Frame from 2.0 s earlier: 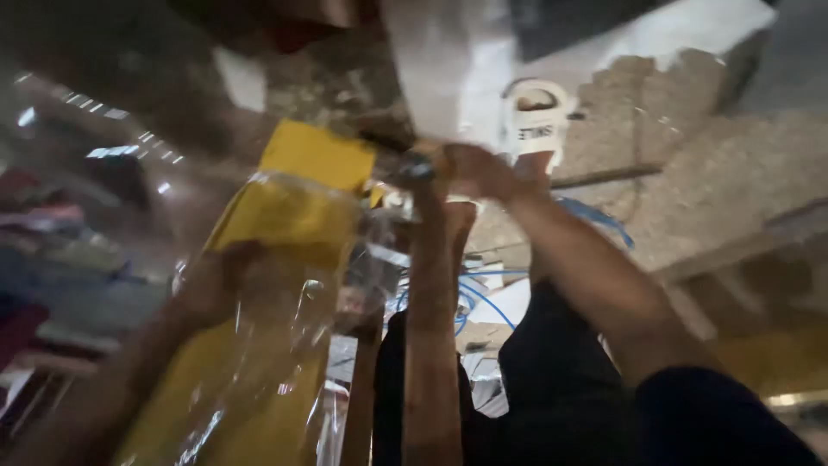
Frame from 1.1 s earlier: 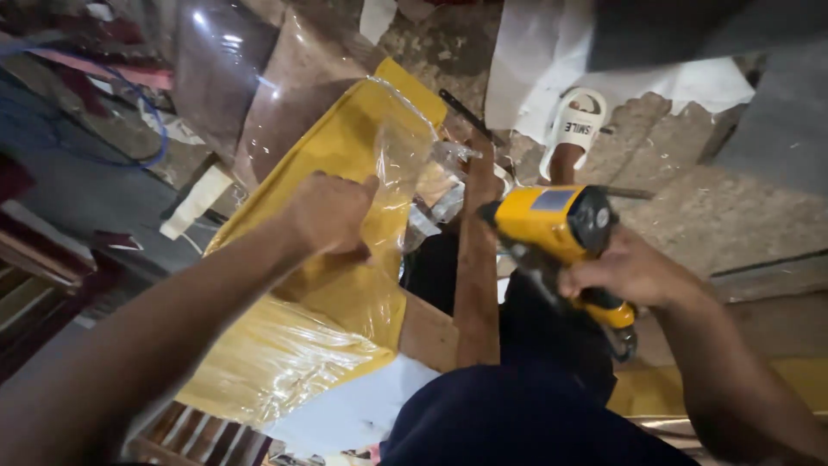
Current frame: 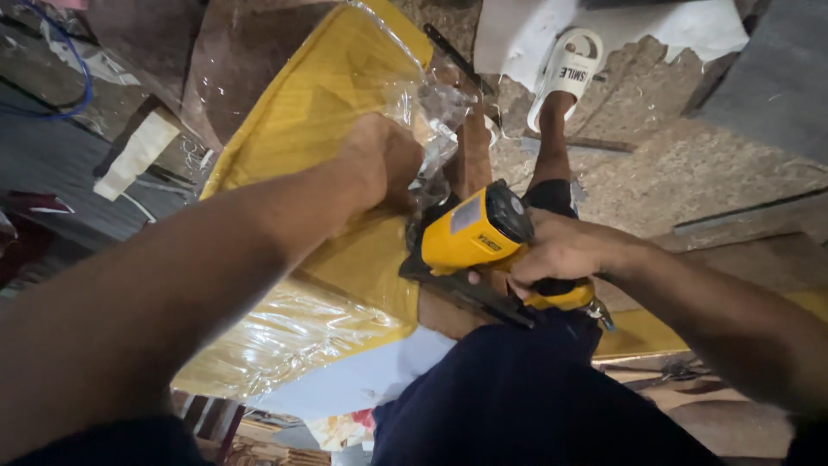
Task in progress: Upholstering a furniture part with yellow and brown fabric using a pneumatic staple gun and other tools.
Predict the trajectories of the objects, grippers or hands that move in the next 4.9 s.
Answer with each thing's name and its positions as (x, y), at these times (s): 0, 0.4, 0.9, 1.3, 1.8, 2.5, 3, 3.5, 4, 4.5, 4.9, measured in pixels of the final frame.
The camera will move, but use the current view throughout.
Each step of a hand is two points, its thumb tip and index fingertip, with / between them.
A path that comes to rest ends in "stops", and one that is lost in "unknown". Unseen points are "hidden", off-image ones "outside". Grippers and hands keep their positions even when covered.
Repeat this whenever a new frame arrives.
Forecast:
yellow pneumatic staple gun: (485, 250) (543, 237) (646, 214) (548, 247) (497, 263) (554, 245) (526, 279) (535, 154) (465, 192) (443, 210) (470, 224)
left hand: (411, 213)/(381, 175) (433, 166)/(421, 104) (443, 297)/(449, 288) (478, 343)/(451, 295) (481, 350)/(464, 323) (482, 390)/(472, 314) (471, 378)/(490, 358) (405, 150)/(383, 106) (407, 191)/(392, 137) (395, 194)/(391, 138) (408, 221)/(384, 167)
right hand: (518, 289)/(470, 276) (560, 284)/(512, 248) (659, 257)/(608, 208) (575, 281)/(521, 256) (528, 291)/(507, 292) (584, 277)/(523, 248) (560, 312)/(524, 302) (538, 128)/(515, 147) (475, 168)/(447, 174) (453, 196)/(430, 197) (485, 209)/(455, 203)

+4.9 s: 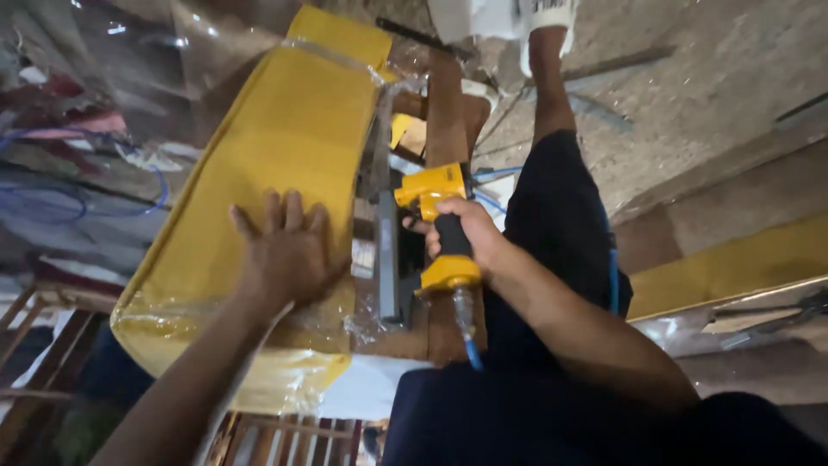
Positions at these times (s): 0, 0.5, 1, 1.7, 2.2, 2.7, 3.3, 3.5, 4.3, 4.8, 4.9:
yellow pneumatic staple gun: (433, 223) (462, 172) (421, 239) (437, 235) (440, 120) (426, 125) (413, 125) (410, 131) (411, 152) (494, 128) (518, 125)
left hand: (346, 247)/(316, 200) (351, 244)/(329, 203) (349, 242)/(334, 200) (358, 249)/(345, 199) (353, 123)/(324, 95) (370, 124)/(355, 103) (366, 128)/(360, 103) (363, 123)/(360, 102) (370, 131)/(351, 84) (370, 326)/(355, 278) (417, 377)/(389, 308)
right hand: (441, 204)/(415, 204) (470, 154)/(442, 161) (423, 216)/(399, 226) (443, 214)/(413, 217) (448, 101)/(434, 113) (434, 113)/(423, 122) (420, 113)/(404, 115) (417, 116)/(409, 121) (419, 136)/(406, 148) (503, 110)/(484, 117) (527, 103)/(513, 111)

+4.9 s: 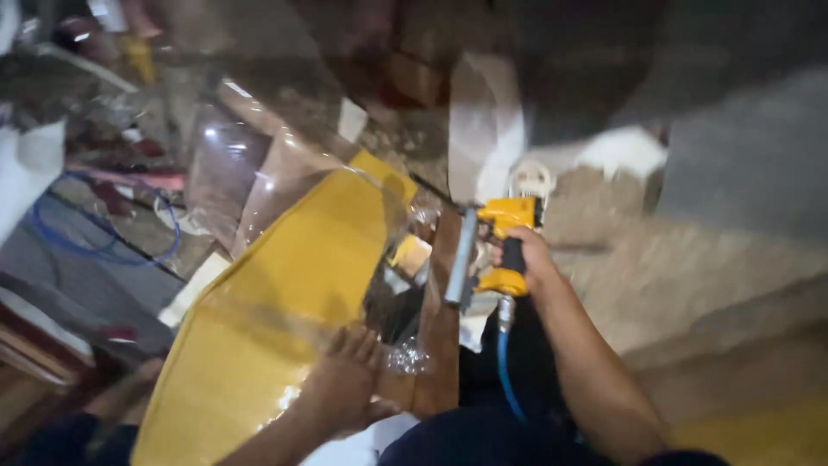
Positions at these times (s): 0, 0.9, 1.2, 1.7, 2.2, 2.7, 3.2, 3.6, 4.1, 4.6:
yellow pneumatic staple gun: (502, 243) (531, 330) (574, 343) (408, 429) (339, 414) (350, 410) (340, 426) outside outside outside
left hand: (399, 411)/(386, 350) (375, 440)/(323, 424) (378, 410)/(322, 394) (371, 434)/(320, 412) (352, 431)/(340, 398) (346, 436)/(336, 410) (262, 465)/(204, 453) (264, 464)/(200, 458) (258, 465)/(196, 460) outside
right hand: (510, 230)/(500, 234) (527, 397)/(506, 375) (574, 417)/(542, 383) outside outside/(310, 460) outside/(320, 452) outside outside outside outside

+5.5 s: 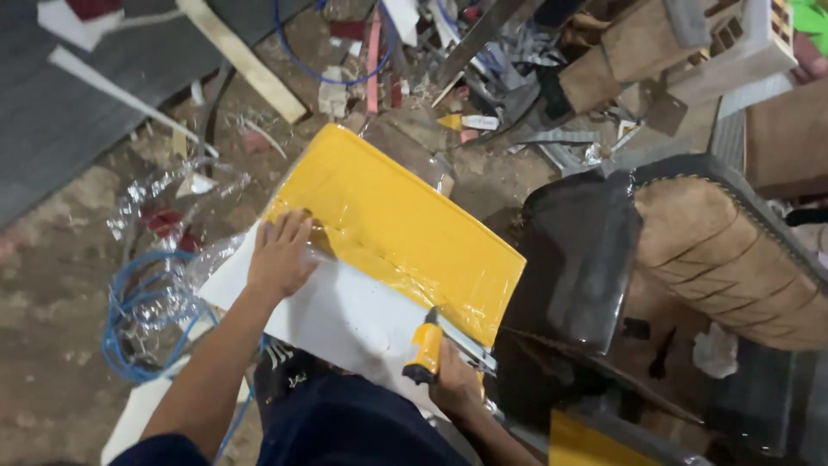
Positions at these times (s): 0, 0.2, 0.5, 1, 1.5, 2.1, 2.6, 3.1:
yellow pneumatic staple gun: (437, 352) (422, 360) (418, 368) (418, 368) (418, 368) (418, 368) (418, 368) hidden
left hand: (317, 263)/(307, 219) (263, 288)/(229, 249) (173, 391)/(120, 375) (174, 390)/(114, 367) (287, 171)/(262, 141) (342, 132)/(350, 144) (327, 159)/(330, 166) (348, 193)/(341, 198)
right hand: (433, 364)/(442, 339) (411, 391)/(425, 350) (475, 302)/(509, 283) (481, 274)/(519, 277) (467, 260)/(506, 257) (410, 201)/(441, 188) (408, 187)/(436, 186) (412, 190)/(438, 188)

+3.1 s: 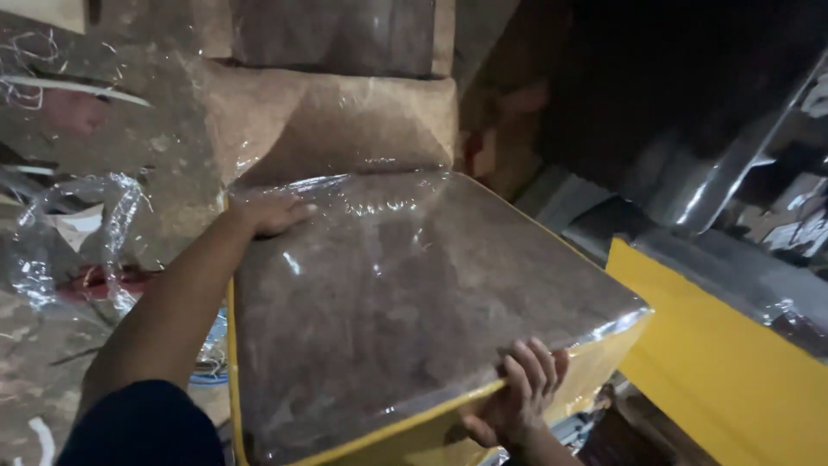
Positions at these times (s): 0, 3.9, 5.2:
left hand: (309, 211)/(298, 198) outside unknown
right hand: (472, 413)/(509, 351) outside outside

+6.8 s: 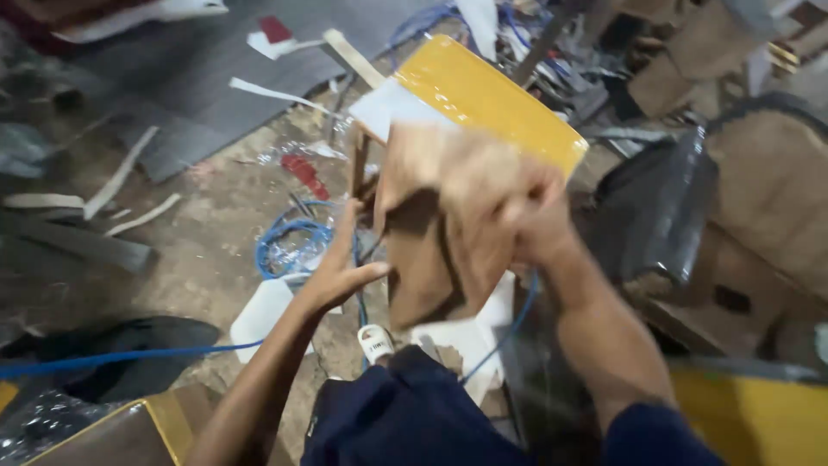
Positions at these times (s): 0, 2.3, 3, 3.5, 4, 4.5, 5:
brown fabric piece: (453, 214) (627, 7) (516, 119) (603, 94) (460, 125) (446, 86) (530, 65)
left hand: (386, 272)/(351, 204) outside (497, 67)/(501, 56) outside (484, 152)/(487, 153) (412, 110)/(416, 109) (431, 13)/(422, 16)
right hand: (496, 223)/(485, 204) (659, 4)/outside (527, 181)/(554, 181) (684, 291)/(681, 294) (594, 190)/(614, 167) (532, 119)/(533, 122) (626, 141)/(633, 146)

